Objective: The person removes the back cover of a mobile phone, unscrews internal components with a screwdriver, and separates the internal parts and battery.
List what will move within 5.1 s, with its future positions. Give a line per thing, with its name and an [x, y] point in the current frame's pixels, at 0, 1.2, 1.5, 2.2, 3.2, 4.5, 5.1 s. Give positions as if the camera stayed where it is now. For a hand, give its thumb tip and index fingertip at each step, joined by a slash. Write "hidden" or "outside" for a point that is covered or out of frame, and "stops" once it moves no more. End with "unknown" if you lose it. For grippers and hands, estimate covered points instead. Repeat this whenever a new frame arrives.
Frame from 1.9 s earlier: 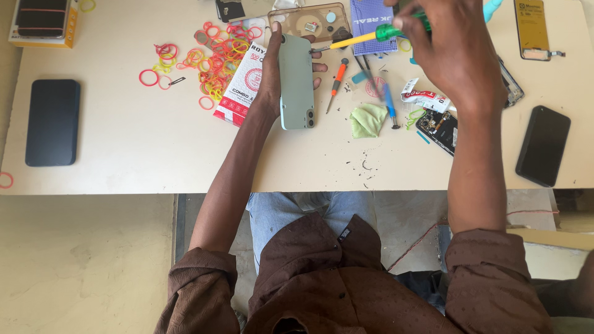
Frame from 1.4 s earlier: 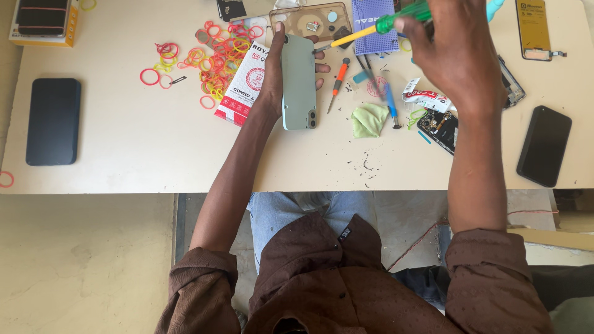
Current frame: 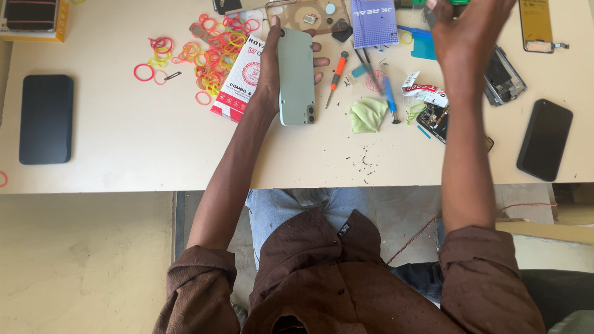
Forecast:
smartphone body: [296, 77] [297, 80] [297, 81] [298, 83] [286, 72] [279, 63] [302, 45]
light blue phone back cover: [296, 77] [297, 80] [297, 81] [298, 83] [286, 72] [279, 63] [302, 45]
green and yellow screwdriver: [420, 2] [422, 31] stops
black tweezers: [368, 69] [355, 51] [351, 53] [349, 58] [350, 59] [402, 59] [402, 59]
left hand: [272, 21]/[314, 32] [274, 24]/[317, 37] [274, 26]/[319, 36] [279, 28]/[321, 37] [249, 25]/[297, 26] [222, 35]/[281, 23] [241, 27]/[297, 16]
right hand: [437, 6]/outside [352, 55]/[351, 44] [347, 57]/[346, 50] [345, 61]/[343, 55] [365, 62]/[352, 62] [371, 49]/[367, 41] [338, 53]/[336, 35]

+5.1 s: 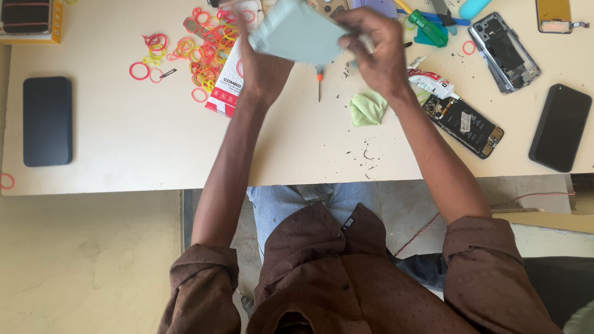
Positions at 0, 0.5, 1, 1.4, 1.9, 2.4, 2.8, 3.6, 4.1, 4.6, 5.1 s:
smartphone body: [297, 33] [283, 35] [277, 32] [282, 35] [285, 36] [301, 40] [304, 43] [325, 48] [328, 51] [329, 51] [322, 52]
light blue phone back cover: [297, 33] hidden hidden hidden hidden hidden hidden hidden hidden hidden [336, 51]
left hand: [233, 16]/[292, 2] [275, 18]/[265, 6] [269, 20]/outside [273, 22]/[261, 3] [274, 24]/[264, 4] [331, 46]/outside [332, 54]/outside [341, 71]/outside [343, 75]/outside [341, 77]/[315, 1] [330, 65]/[315, 12]
right hand: [334, 40]/[331, 21] [332, 47]/[326, 47] [322, 60]/[321, 57] [322, 65]/[319, 39] [318, 72]/[321, 39] [330, 72]/[338, 34] [334, 72]/[334, 21] [352, 26]/[353, 14] [360, 30]/[344, 3] [364, 28]/[346, 4] [342, 20]/outside

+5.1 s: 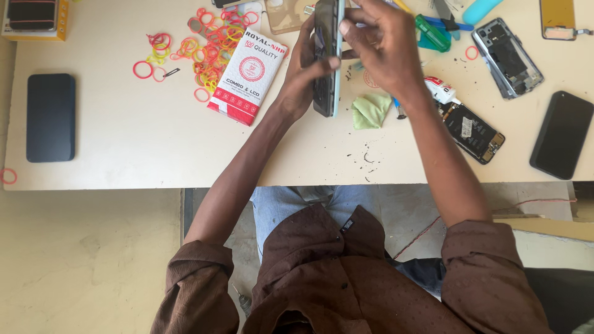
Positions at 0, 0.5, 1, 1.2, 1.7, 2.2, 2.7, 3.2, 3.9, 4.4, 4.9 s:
smartphone body: [324, 56] [314, 51] [288, 47] [260, 37] [274, 42] [300, 52] [306, 54] [307, 55] [311, 59] [249, 38] [267, 43]
light blue phone back cover: [338, 56] [323, 50] [335, 48] [350, 50] [309, 123] stops
small orange screwdriver: [316, 79] [316, 79] [316, 79] [316, 79] [316, 79] [332, 51] [387, 10] [365, 16] [351, 21] [326, 63] [309, 78]
left hand: [332, 69]/[317, 16] [311, 49]/[302, 17] [256, 27]/[293, 18] [221, 20]/[251, 3] [257, 19]/[277, 2] [294, 46]/[312, 0] [296, 53]/[323, 7] [295, 55]/[325, 12] [281, 31]/[331, 25] [203, 18]/[235, 17] [223, 13]/[271, 10]
right hand: [344, 25]/outside [321, 68]/[327, 40] [358, 49]/[353, 37] [375, 54]/[365, 40] [337, 99]/[334, 89] [341, 52]/[343, 30] [378, 2]/outside [368, 13]/[374, 3] [362, 19]/[365, 16] [337, 63]/[338, 57] [323, 106]/[325, 99]

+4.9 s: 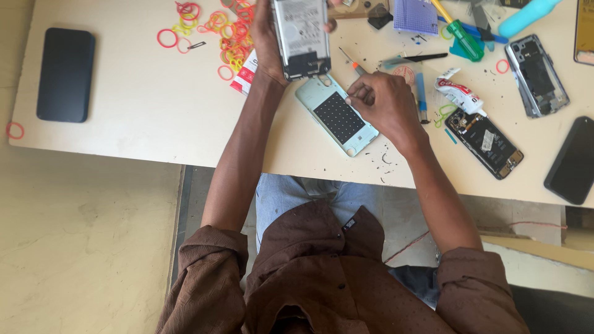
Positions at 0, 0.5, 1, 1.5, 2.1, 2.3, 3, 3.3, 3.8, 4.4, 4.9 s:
smartphone body: [302, 26] [312, 31] [315, 32] [300, 28] [311, 49] [325, 56] [323, 45] [322, 42] [308, 33] [323, 38] [324, 37]
light blue phone back cover: [336, 112] [334, 111] [348, 99] [376, 65] [383, 61] [378, 64] [356, 52] [366, 35] [340, 19] [332, 31] [326, 35]
left hand: outside outside/[335, 0] outside outside [301, 20]/[325, 31] [335, 36]/[337, 40] [340, 33]/[325, 11] [295, 2]/[338, 5] [275, 4]/[326, 1] [287, 4]/outside [283, 6]/outside
right hand: [348, 101]/[351, 94] [349, 98]/[351, 94] [359, 86]/[361, 70] [385, 69]/[386, 54] [395, 52]/[397, 40] [388, 54]/[391, 44] [356, 90]/[363, 42] [343, 67]/[362, 21] [324, 53]/[343, 4] [315, 63]/[334, 17] [309, 76]/[324, 27]

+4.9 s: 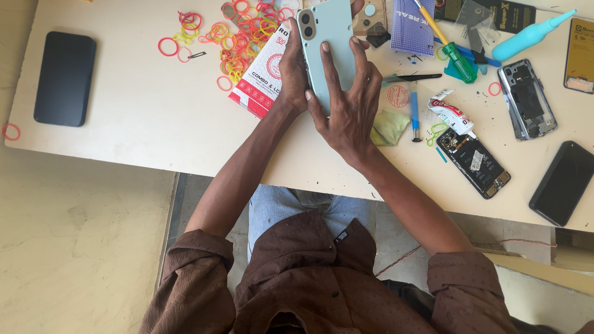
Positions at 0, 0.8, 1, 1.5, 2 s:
left hand: [289, 24]/[340, 4] [295, 19]/[345, 1] [295, 19]/[343, 4] [295, 19]/[340, 7] [283, 10]/outside

